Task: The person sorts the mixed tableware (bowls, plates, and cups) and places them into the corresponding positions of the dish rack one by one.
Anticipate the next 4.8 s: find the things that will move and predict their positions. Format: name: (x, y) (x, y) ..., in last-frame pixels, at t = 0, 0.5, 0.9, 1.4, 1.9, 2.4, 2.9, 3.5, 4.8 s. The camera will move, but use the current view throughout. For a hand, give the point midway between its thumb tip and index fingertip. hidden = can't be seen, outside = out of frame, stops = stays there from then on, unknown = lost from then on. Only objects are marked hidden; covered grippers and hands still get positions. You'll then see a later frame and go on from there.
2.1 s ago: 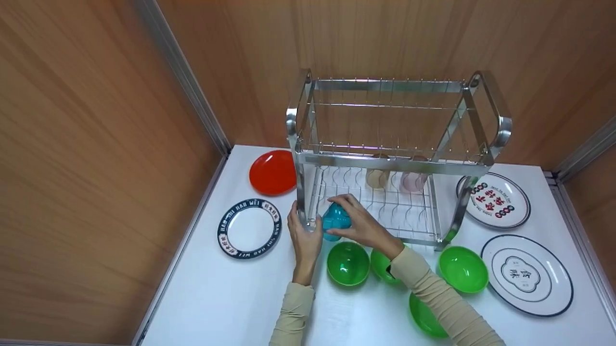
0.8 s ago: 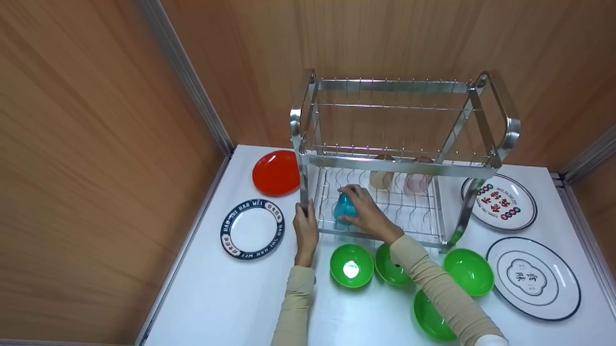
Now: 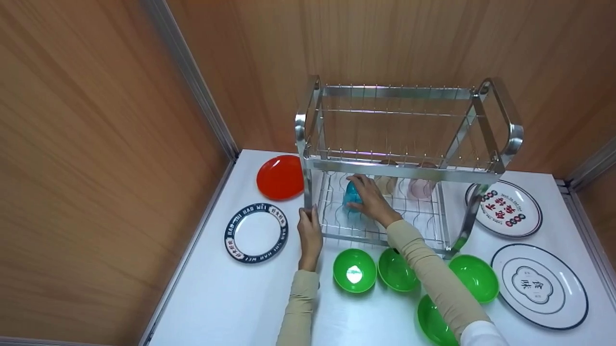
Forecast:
translucent blue cup: (353, 196) (349, 188) (348, 187) (347, 182) (345, 176) stops
left hand: (311, 210) (311, 210) (311, 210) (311, 211) (312, 211) (311, 212) (307, 216) (319, 231) (336, 261)
right hand: (342, 191) (339, 179) (339, 179) (341, 176) (339, 172) (337, 171) (341, 171) (352, 194) (379, 253)

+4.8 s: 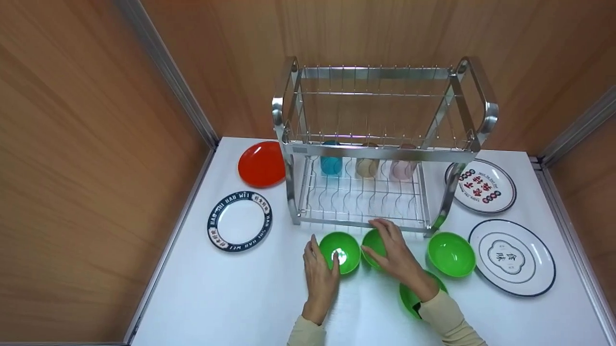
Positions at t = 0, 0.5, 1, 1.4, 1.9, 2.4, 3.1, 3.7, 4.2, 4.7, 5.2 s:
green plastic bowl: (340, 253) (339, 254) (342, 252) (349, 249) (359, 247) (371, 237) (385, 215) (399, 198) stops
left hand: (321, 245) (319, 250) (322, 242) (328, 240) (339, 238) (351, 234) (353, 232) (353, 239) (355, 243) (362, 246) (362, 246)
right hand: (361, 235) (354, 245) (353, 237) (365, 233) (361, 235) (368, 231) (380, 211) (391, 197) (393, 200) (395, 204) (393, 205)

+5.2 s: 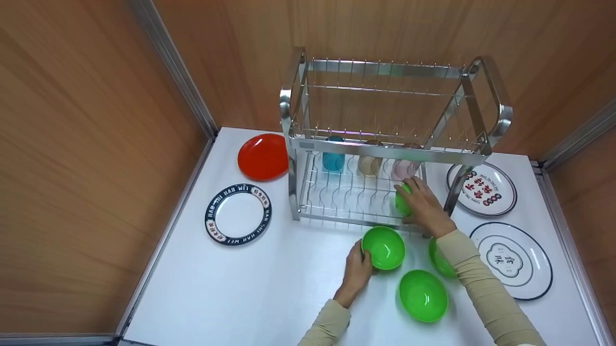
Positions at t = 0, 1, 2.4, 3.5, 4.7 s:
green plastic bowl: (383, 248) (379, 241) (381, 220) (385, 204) (392, 201)
left hand: (362, 244) (358, 234) (360, 216) (320, 197) (291, 183)
right hand: (395, 204) (384, 212) (382, 211) (374, 200) (382, 202)

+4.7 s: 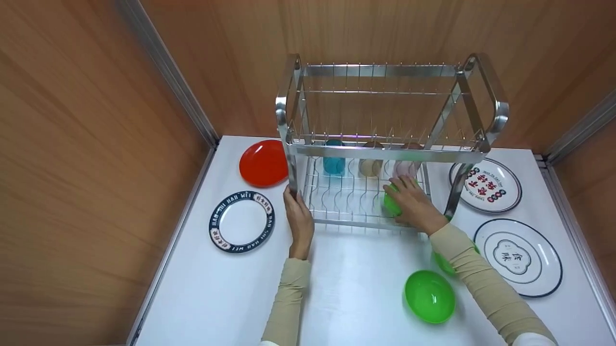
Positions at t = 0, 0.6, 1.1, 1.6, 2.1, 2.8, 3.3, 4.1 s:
green plastic bowl: (449, 258) (449, 258) (449, 258) (449, 258) (449, 258) (453, 254) (454, 253) (462, 252)
right hand: (384, 203) (387, 202) (383, 200) (402, 213) (448, 239) (441, 248) (444, 249) (456, 248)

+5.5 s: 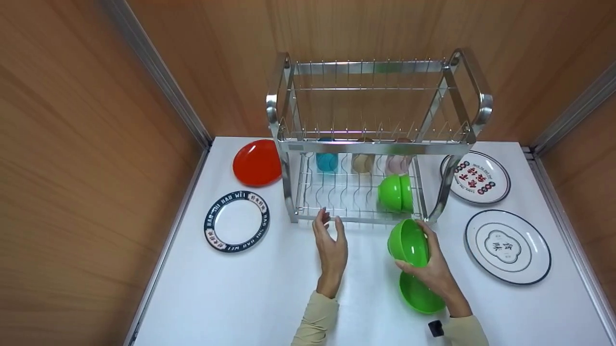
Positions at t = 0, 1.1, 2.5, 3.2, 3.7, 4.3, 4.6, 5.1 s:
green plastic bowl: (409, 244) (389, 246) (372, 196) (376, 194) stops
green plastic bowl: (423, 291) (423, 291) (420, 284) (418, 284) (416, 284) (415, 283) (414, 280) (409, 272)
left hand: (328, 213) (385, 228) (373, 190) (376, 186) (375, 182) (375, 180) (371, 181) (365, 190)
right hand: (405, 240) (386, 246) (415, 278) (410, 282) unknown

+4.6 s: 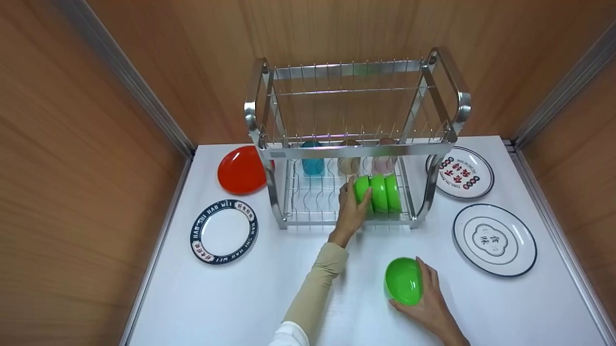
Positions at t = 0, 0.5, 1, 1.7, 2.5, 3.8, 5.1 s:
green plastic bowl: (405, 281) (400, 273) (396, 259) (395, 256) (368, 228) (342, 192) (351, 191)
left hand: (358, 182) (352, 193) (367, 212) (390, 231) (369, 213) (344, 183) (352, 181)
right hand: (399, 279) (395, 269) (390, 256) (388, 252) (391, 250) (469, 251) (521, 262)

